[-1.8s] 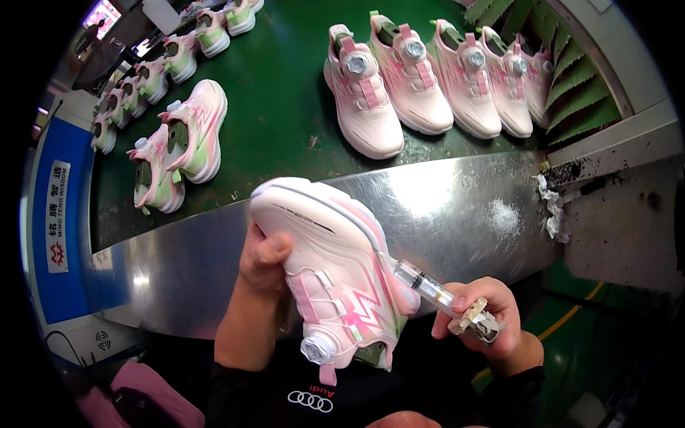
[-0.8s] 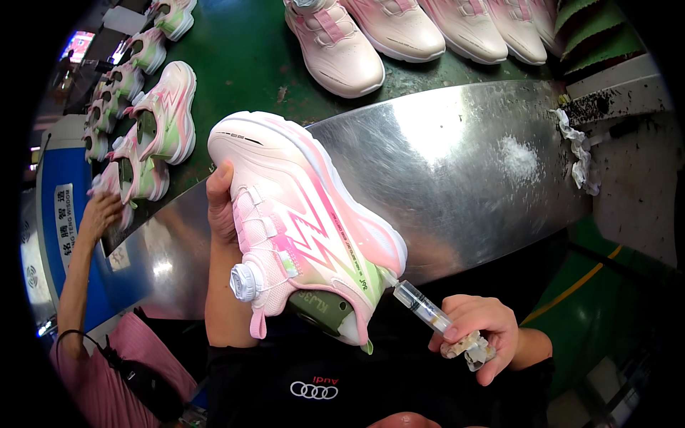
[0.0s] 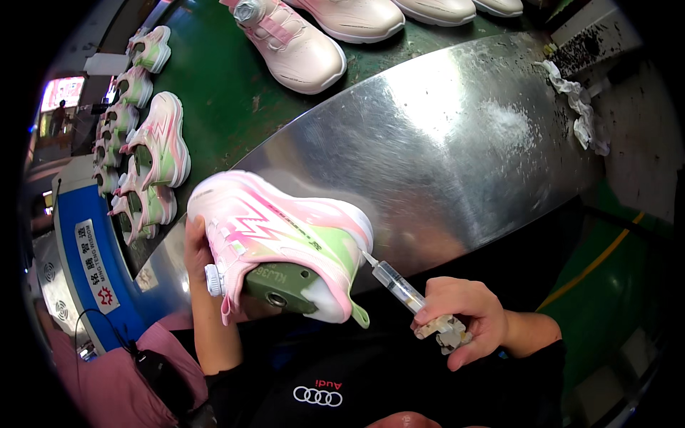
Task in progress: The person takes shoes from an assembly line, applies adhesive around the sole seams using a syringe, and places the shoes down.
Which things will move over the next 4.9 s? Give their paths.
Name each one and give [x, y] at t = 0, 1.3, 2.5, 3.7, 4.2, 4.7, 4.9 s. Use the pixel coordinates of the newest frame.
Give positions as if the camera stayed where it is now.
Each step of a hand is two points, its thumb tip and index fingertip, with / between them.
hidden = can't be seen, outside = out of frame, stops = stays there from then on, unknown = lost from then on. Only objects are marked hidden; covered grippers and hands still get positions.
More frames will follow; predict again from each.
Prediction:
clear glue syringe: [410, 299] [384, 342] [477, 376] [460, 347] [527, 310] [464, 158] [476, 156]
pink and green sneaker: [284, 244] [298, 271] [345, 267] [343, 233] [347, 237] [254, 175] [254, 52]
left hand: [199, 216]/[229, 198] [312, 351]/[328, 291] [415, 309]/[430, 233] [407, 286]/[442, 249] [407, 301]/[441, 269] [262, 261]/[277, 209] [276, 159]/[296, 144]
right hand: [443, 373]/[416, 320] [399, 412]/[380, 368] outside/[456, 411] [432, 381]/[440, 376] [470, 354]/[498, 342] [443, 219]/[456, 177] [449, 215]/[465, 172]

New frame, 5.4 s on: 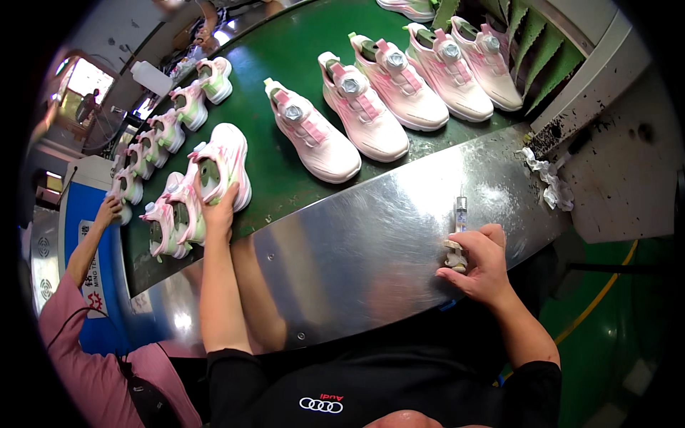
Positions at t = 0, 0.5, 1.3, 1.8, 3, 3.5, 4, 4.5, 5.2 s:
clear glue syringe: [460, 224] [460, 223] [499, 228] [459, 269] [328, 328] [346, 314] [363, 306] [378, 329] [392, 332]
pink and green sneaker: [224, 167] [254, 172] [286, 259] [259, 296] [214, 329] [215, 309] [259, 279] [274, 271] [289, 273]
left hand: [235, 185]/[202, 169] [244, 198]/[233, 181] [246, 218]/[250, 212] [265, 267]/[245, 215] [289, 320]/[256, 262] [255, 301]/[244, 240] [235, 262]/[253, 224] [219, 248]/[252, 218] [226, 231]/[250, 211]
right hand: [439, 272]/[450, 241] [438, 268]/[451, 238] [491, 253]/[501, 221] [485, 353]/[474, 272] [450, 420]/[341, 348] [433, 393]/[360, 329] [422, 359]/[372, 316] [424, 384]/[386, 347] [431, 385]/[399, 348]

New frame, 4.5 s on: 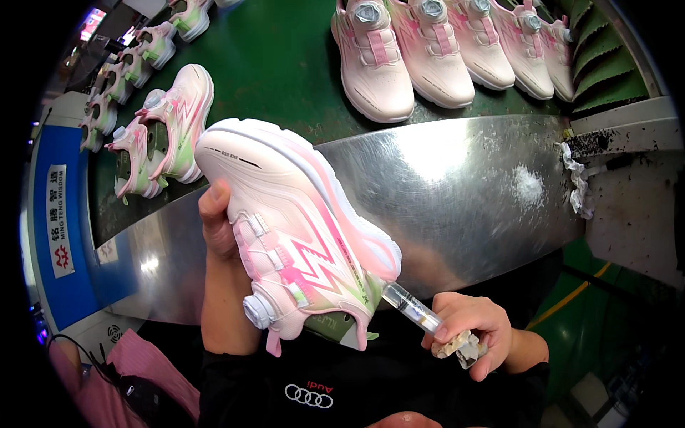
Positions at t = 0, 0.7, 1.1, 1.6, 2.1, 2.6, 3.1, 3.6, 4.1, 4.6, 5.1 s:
clear glue syringe: [424, 317] [430, 317] [421, 301] [401, 296] [396, 304] [397, 318] [414, 366] [472, 395] [477, 384] [458, 373] [466, 378]
pink and green sneaker: [298, 230] [299, 229] [280, 241] [269, 253] [285, 272] [300, 278] [312, 275] [348, 275] [369, 273] [366, 254] [352, 257]
left hand: [208, 186]/[261, 146] [219, 161]/[256, 136] [196, 194]/[230, 176] [208, 283]/[196, 242] [239, 332]/[241, 291] [277, 359]/[278, 304] [326, 368]/[338, 312] [396, 343]/[421, 297] [424, 327]/[444, 262] [418, 312]/[443, 271] [405, 312]/[436, 287]
right hand: [475, 383]/[433, 339] [467, 380]/[437, 337] [448, 367]/[426, 321] [413, 361]/[405, 319] [404, 370]/[399, 329] [404, 391]/[397, 341] outside/[415, 391] outside/[468, 424] outside/[462, 415] [429, 408]/[441, 400] [432, 408]/[446, 405]

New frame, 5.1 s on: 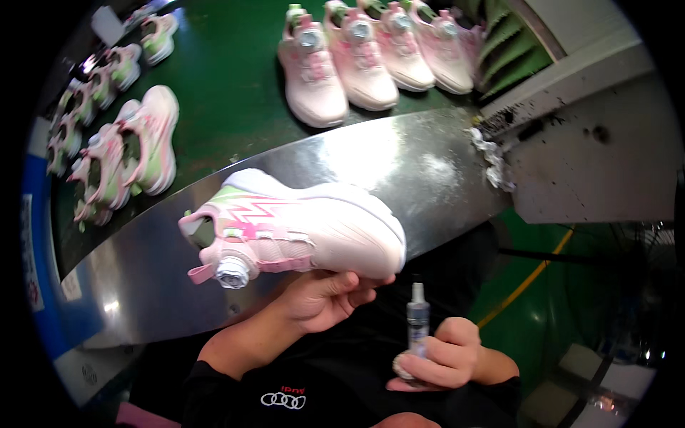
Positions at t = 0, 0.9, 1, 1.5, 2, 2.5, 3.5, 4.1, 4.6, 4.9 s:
clear glue syringe: [417, 332] [431, 230] [433, 228] [440, 217] [460, 204] [452, 233] [370, 271] [381, 281] [382, 285] [385, 290]
pink and green sneaker: [294, 230] [217, 263] [219, 264] [232, 239] [258, 239] [254, 242] hidden [260, 241] stops
left hand: [345, 273]/[368, 251] [141, 235]/[161, 215] [142, 234]/[163, 215] [156, 188]/[193, 175] [184, 174]/[215, 160] [181, 177]/[208, 163] unknown
right hand: [395, 370]/[405, 359] [406, 284]/[425, 247] [409, 283]/[427, 245] [419, 264]/[435, 227] [446, 237]/[460, 204] [466, 281]/[457, 240] [447, 315]/[387, 282] [445, 331]/[396, 292] [442, 338]/[397, 298] [442, 342]/[399, 305]

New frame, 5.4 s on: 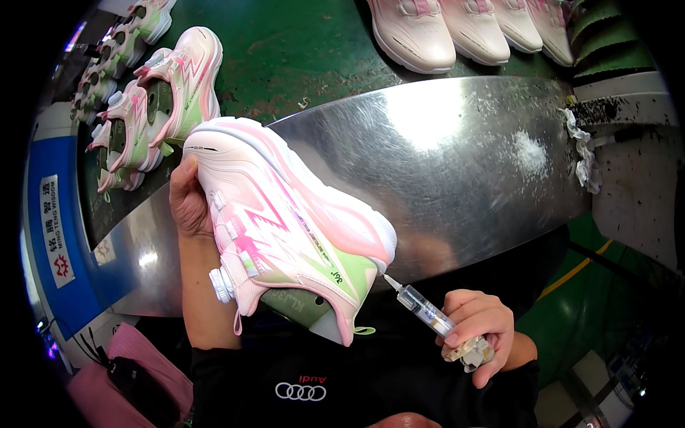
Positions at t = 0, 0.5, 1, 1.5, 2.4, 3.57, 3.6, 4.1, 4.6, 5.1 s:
clear glue syringe: [433, 318] [431, 319] [513, 285] [527, 222] [502, 158] [548, 201] [544, 207] [529, 261] [390, 427] [359, 412]
pink and green sneaker: [287, 229] [286, 229] [270, 230] [261, 227] [341, 13] stops
pink and green sneaker: [183, 87] [183, 87] [183, 87] [183, 87] [183, 87] [283, 177] [288, 174] [245, 249] [269, 304] [266, 314]
left hand: [186, 156]/[228, 126] [186, 156]/[225, 130] [180, 157]/[214, 133] [176, 229]/[200, 206] [255, 168]/[256, 152] [218, 132]/[226, 126] [227, 123]/[235, 124] [193, 211]/[223, 116] [253, 302]/[230, 190] [265, 318]/[223, 210]
right hand: [473, 391]/[445, 341] [463, 390]/[442, 344] [506, 385]/[516, 320] [495, 280]/[522, 234] [479, 213]/[504, 173] [530, 232]/[542, 196] [531, 231]/[542, 195] [527, 367]/[533, 258] unknown

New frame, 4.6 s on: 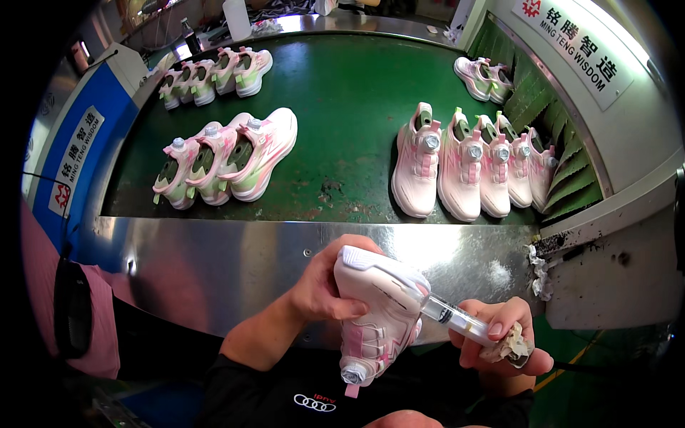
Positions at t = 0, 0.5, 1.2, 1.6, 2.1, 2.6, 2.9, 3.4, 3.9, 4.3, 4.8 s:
clear glue syringe: [467, 325] [455, 322] [453, 316] [439, 319] [427, 344] [426, 360] [423, 359] [413, 351] [396, 346] [394, 352] [396, 361]
pink and green sneaker: [380, 310] [380, 314] [363, 297] [357, 284] [349, 279] [345, 280] [341, 279] [297, 292] [291, 302] [301, 320] [324, 318]
left hand: [361, 312]/[374, 249] [366, 323]/[380, 256] [341, 282]/[351, 235] [337, 258]/[367, 232] [315, 230]/[341, 217] [308, 219]/[339, 214] [310, 217]/[341, 215] [248, 243]/[257, 231] [236, 319]/[235, 282] [252, 349]/[258, 318] [291, 378]/[302, 339]
right hand: [554, 374]/[490, 334] [542, 369]/[472, 334] [515, 353]/[469, 325] [485, 364]/[446, 327] [461, 390]/[432, 357] [455, 406]/[432, 372] [448, 406]/[429, 372] [426, 400]/[418, 364] [399, 395]/[400, 360] [395, 402]/[394, 367] [398, 413]/[395, 375]

